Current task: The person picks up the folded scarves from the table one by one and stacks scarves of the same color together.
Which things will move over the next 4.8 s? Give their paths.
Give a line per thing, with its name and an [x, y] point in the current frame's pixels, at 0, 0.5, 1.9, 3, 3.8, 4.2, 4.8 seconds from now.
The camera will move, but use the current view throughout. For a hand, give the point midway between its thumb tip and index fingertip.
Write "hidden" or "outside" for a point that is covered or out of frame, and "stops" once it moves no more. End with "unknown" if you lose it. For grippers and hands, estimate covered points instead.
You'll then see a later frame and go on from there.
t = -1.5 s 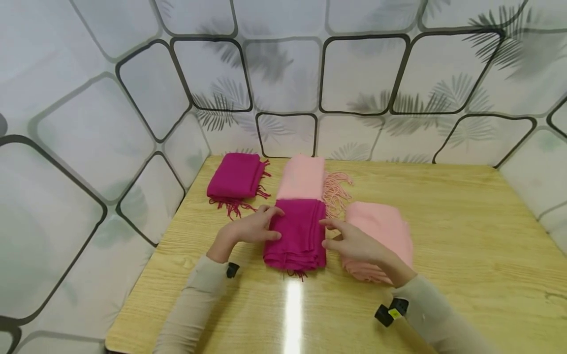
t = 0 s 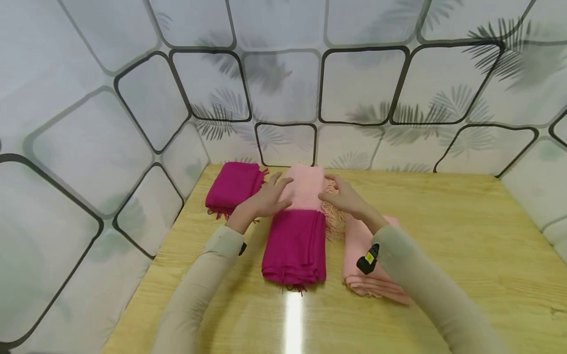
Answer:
light pink folded scarf: [302, 188] [302, 188] [305, 188] [306, 187] [306, 186] [307, 183] [311, 178]
left hand: [292, 190] [295, 184] [302, 187] [304, 190] [304, 186] [305, 181] [309, 175]
right hand: [321, 185] [317, 182] [306, 188] [306, 189] [307, 185] [308, 181] [313, 175]

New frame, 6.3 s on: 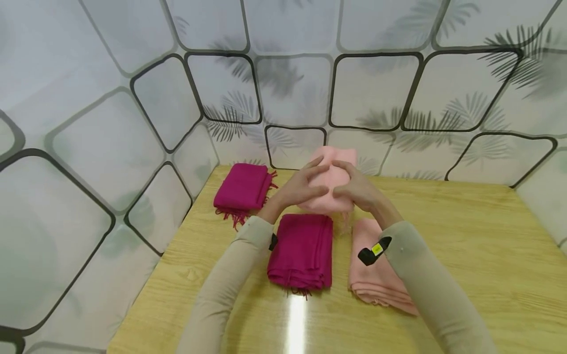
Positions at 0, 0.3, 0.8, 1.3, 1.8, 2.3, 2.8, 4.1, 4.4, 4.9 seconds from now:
light pink folded scarf: [330, 180] [332, 183] [338, 187] [355, 190] [371, 195] [391, 202] [409, 213] [397, 239] [394, 244] [393, 250]
left hand: [328, 178] [329, 179] [336, 182] [353, 185] [369, 191] [388, 197] [407, 209] [397, 235] [394, 241] [393, 247]
right hand: [332, 178] [334, 179] [342, 182] [359, 185] [375, 190] [394, 196] [413, 207] [401, 235] [400, 240] [398, 247]

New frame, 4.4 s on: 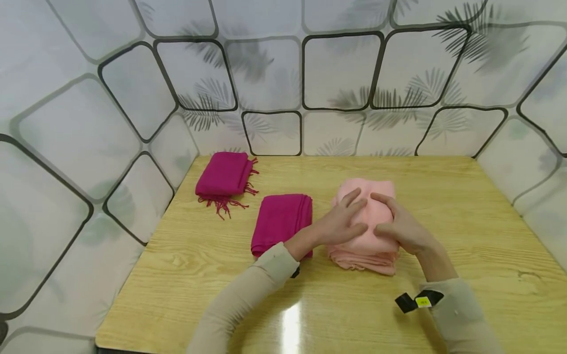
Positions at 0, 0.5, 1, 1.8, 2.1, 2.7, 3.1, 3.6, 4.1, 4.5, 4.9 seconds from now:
left hand: [365, 212] [365, 218] [365, 222] [364, 219] [362, 213] [363, 212] [360, 215] [314, 188] [274, 177] [250, 170] [237, 170]
right hand: [371, 211] [370, 218] [369, 222] [368, 218] [366, 213] [368, 213] [377, 205] [344, 181] [302, 165] [283, 158] [261, 161]

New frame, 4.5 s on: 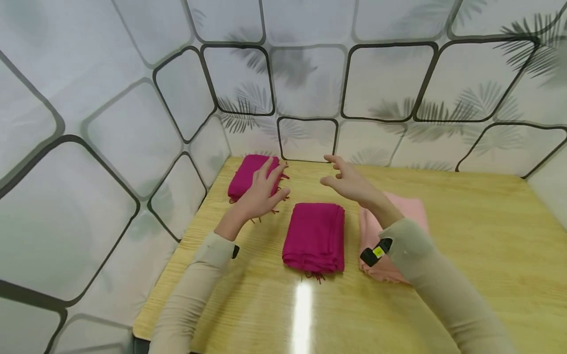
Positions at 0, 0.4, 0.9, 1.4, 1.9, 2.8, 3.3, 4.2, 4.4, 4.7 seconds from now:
left hand: [287, 177] [273, 176] [257, 174] [255, 177] [257, 178] [260, 179] [260, 180] [261, 180] [261, 180] [257, 178]
right hand: [322, 167] [297, 168] [276, 170] [268, 174] [263, 181] stops

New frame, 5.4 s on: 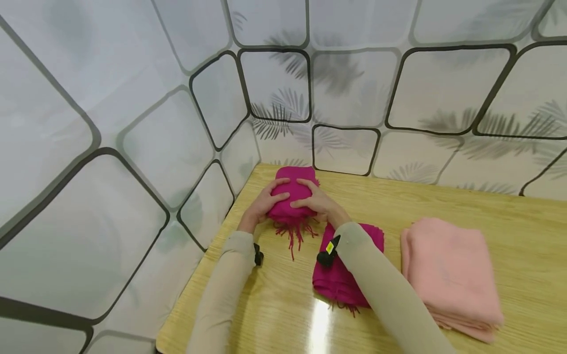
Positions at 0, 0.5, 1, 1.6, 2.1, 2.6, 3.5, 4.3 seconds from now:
magenta folded scarf: [293, 193] [298, 188] [310, 186] [326, 189] [336, 192] [345, 203] [349, 228] [345, 233]
left hand: [289, 186] [292, 181] [301, 178] [310, 178] [322, 181] [331, 191] [337, 217] [341, 225]
right hand: [294, 191] [299, 185] [311, 185] [327, 189] [337, 192] [346, 203] [350, 230] [348, 237]

